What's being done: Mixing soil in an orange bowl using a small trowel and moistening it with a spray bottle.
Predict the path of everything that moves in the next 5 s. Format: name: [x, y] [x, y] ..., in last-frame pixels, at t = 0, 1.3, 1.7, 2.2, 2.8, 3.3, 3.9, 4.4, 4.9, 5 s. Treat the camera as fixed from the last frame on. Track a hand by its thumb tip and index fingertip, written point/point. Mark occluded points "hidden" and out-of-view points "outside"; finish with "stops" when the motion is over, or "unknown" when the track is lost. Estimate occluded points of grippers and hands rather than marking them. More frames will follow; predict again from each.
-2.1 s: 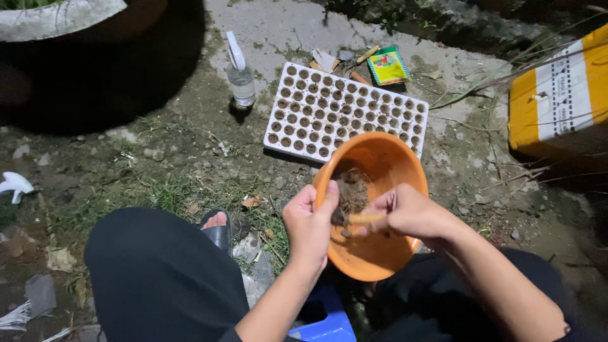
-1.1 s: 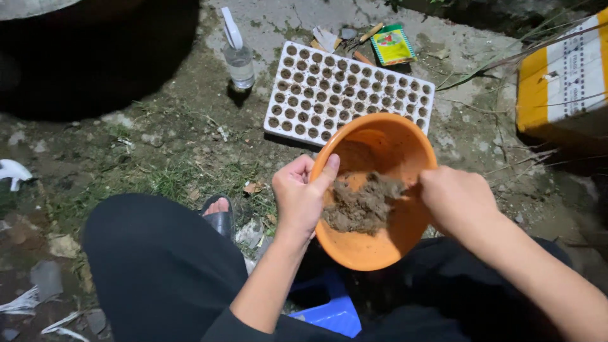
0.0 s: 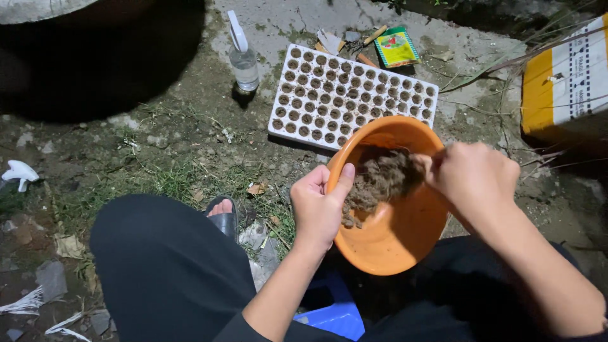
orange plastic bowl: [388, 196] [380, 200] [370, 184] [381, 188] [371, 188] [379, 182] [379, 180] [379, 168] [383, 178] [385, 179]
small trowel with wooden handle: [418, 163] [411, 179] [377, 229] [362, 172] [429, 176] [379, 216] [387, 206] [401, 180] [429, 156] [429, 155]
left hand: [349, 167]/[331, 198] [344, 162]/[331, 191] [322, 156]/[316, 187] [335, 163]/[328, 193] [328, 162]/[313, 194] [323, 158]/[309, 189] [320, 158]/[303, 190] [314, 155]/[302, 185] [322, 158]/[307, 189] [323, 158]/[307, 189]
right hand: [429, 160]/[440, 171] [432, 170]/[428, 169] [386, 224]/[404, 232] [368, 176]/[375, 183] [450, 180]/[455, 198] [394, 218]/[397, 218] [399, 213]/[403, 214] [413, 184]/[424, 203] [444, 162]/[445, 174] [442, 160]/[445, 174]

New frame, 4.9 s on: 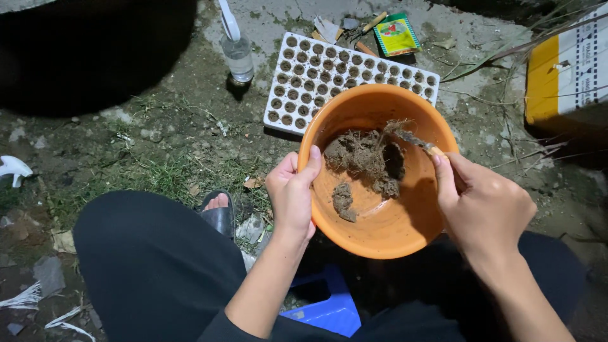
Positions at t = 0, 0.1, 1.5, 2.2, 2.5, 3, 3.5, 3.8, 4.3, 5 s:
orange plastic bowl: [379, 171] [381, 172] [380, 176] [377, 177] [370, 172] [388, 190] [381, 182] [401, 202] [386, 195] [393, 192]
small trowel with wooden handle: [427, 148] [428, 147] [403, 172] [427, 190] [396, 218] [412, 164] [404, 227] [381, 185] [410, 222] [404, 164]
left hand: [317, 150]/[301, 183] [318, 151]/[301, 183] [320, 151]/[305, 183] [319, 149]/[304, 182] [310, 147]/[294, 180] [335, 162]/[317, 193] [326, 157]/[309, 190] [343, 168]/[323, 199] [335, 163]/[318, 194] [343, 160]/[326, 191]
right hand: [443, 154]/[444, 166] [441, 152]/[444, 166] [422, 182]/[417, 173] [457, 199]/[443, 201] [429, 235]/[407, 227] [426, 171]/[422, 170] [431, 249]/[438, 240] [391, 194]/[391, 183] [418, 222]/[422, 217] [411, 176]/[424, 159]

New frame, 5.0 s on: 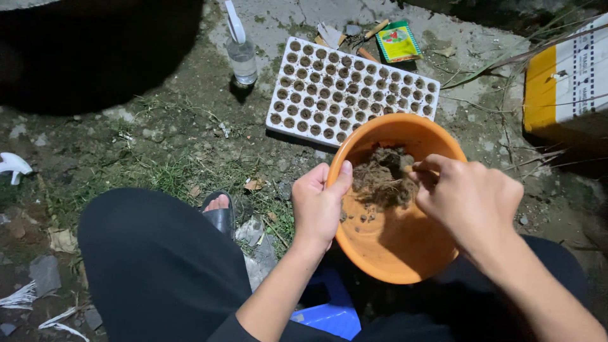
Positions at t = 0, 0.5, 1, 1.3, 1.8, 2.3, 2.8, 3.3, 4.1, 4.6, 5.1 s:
orange plastic bowl: [398, 198] [384, 194] [400, 194] [395, 192] [381, 191] [384, 191] [389, 181] [389, 188] [392, 198] [389, 193] [383, 187]
small trowel with wooden handle: [409, 170] [419, 221] [379, 196] [397, 180] [409, 175] [398, 195] [409, 178] [417, 173] [385, 197] [421, 178] [421, 208]
left hand: [349, 165]/[332, 196] [331, 158]/[314, 188] [338, 169]/[332, 198] [341, 167]/[330, 200] [333, 163]/[313, 198] [333, 163]/[314, 199] [330, 161]/[314, 196] [331, 162]/[315, 199] [335, 165]/[315, 198] [331, 163]/[313, 197] [324, 160]/[303, 194]
right hand: [416, 182]/[428, 166] [416, 225]/[431, 219] [388, 205]/[387, 203] [402, 184]/[419, 185] [427, 183]/[430, 186] [415, 205]/[418, 202] [436, 198]/[425, 183] [432, 186]/[433, 175] [401, 198]/[395, 194] [440, 190]/[436, 181] [439, 223]/[435, 214]

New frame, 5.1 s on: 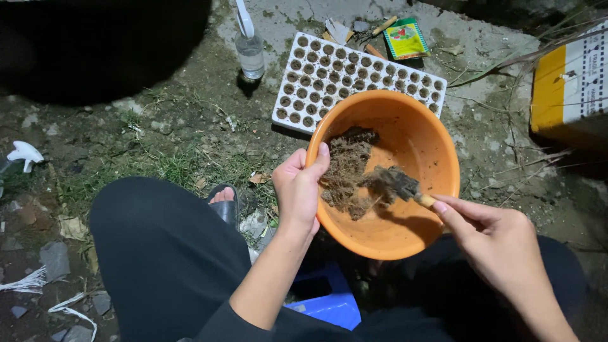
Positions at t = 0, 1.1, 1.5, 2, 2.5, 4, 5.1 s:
orange plastic bowl: [383, 175] [382, 172] [382, 170] [379, 169] [394, 187] [378, 174] [382, 181]
small trowel with wooden handle: [421, 198] [431, 199] [428, 184] [410, 206] [403, 170] [414, 182] [415, 159]
left hand: [327, 148]/[305, 180] [324, 146]/[306, 178] [325, 146]/[308, 179] [322, 147]/[306, 180] [340, 160]/[320, 190] [328, 151]/[321, 184] [333, 157]/[316, 190]
right hand: [437, 212]/[434, 204] [445, 212]/[453, 201] [445, 193]/[450, 185] [425, 207]/[422, 203] [421, 178]/[419, 170] [419, 196]/[420, 189] [430, 170]/[432, 166]

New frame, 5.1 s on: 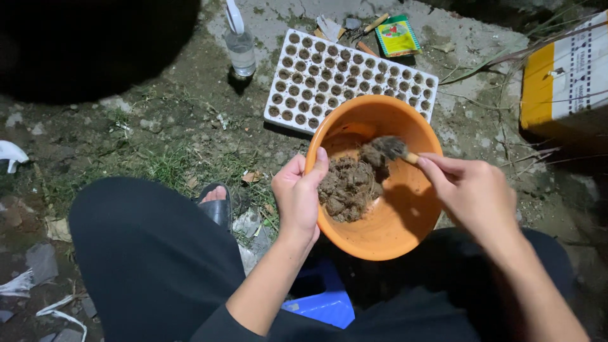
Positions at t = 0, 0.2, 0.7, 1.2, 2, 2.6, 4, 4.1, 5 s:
orange plastic bowl: [373, 177] [375, 176] [380, 183] [374, 181] [373, 185] [381, 182] [386, 183] [385, 185] [396, 201]
small trowel with wooden handle: [407, 156] [416, 191] [411, 161] [407, 211] [377, 215] [375, 205] [421, 192] [406, 208] [397, 212]
left hand: [324, 153]/[307, 186] [325, 151]/[307, 185] [337, 155]/[318, 187] [318, 150]/[299, 184] [322, 158]/[306, 191] [330, 158]/[311, 190] [335, 157]/[312, 191] [339, 159]/[317, 192] [352, 170]/[326, 200]
right hand: [421, 166]/[423, 162] [427, 196]/[430, 192] [427, 171]/[419, 164] [424, 211]/[418, 208] [395, 221]/[383, 213] [397, 218]/[390, 203] [439, 206]/[438, 196] [425, 217]/[425, 211] [414, 223]/[408, 210]

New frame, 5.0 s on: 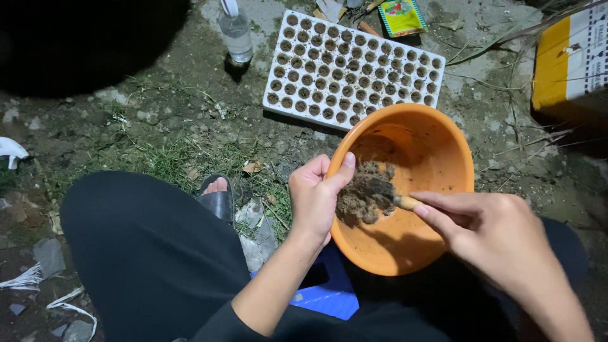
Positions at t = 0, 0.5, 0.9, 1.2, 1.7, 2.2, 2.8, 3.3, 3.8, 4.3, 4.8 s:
orange plastic bowl: [399, 189] [391, 182] [401, 187] [402, 187] [388, 179] [391, 180] [391, 178] [390, 185] [390, 194] [388, 186] [395, 183]
small trowel with wooden handle: [400, 200] [387, 209] [422, 188] [426, 176] [375, 211] [408, 159] [371, 218] [392, 157] [396, 183] [372, 209] [377, 179]
left hand: [352, 158]/[325, 190] [342, 152]/[318, 185] [350, 157]/[325, 188] [351, 157]/[323, 187] [328, 149]/[313, 181] [332, 152]/[322, 182] [333, 149]/[322, 180] [337, 156]/[317, 187] [335, 156]/[315, 188] [342, 157]/[321, 189] [336, 155]/[319, 188]
right hand: [417, 211]/[411, 198] [426, 243]/[395, 210] [453, 211]/[430, 188] [459, 194]/[447, 183] [382, 220]/[384, 214] [419, 181]/[434, 167] [371, 228]/[396, 246] [392, 163]/[402, 158] [398, 188]/[428, 212] [380, 224]/[383, 221] [378, 203]/[382, 203]

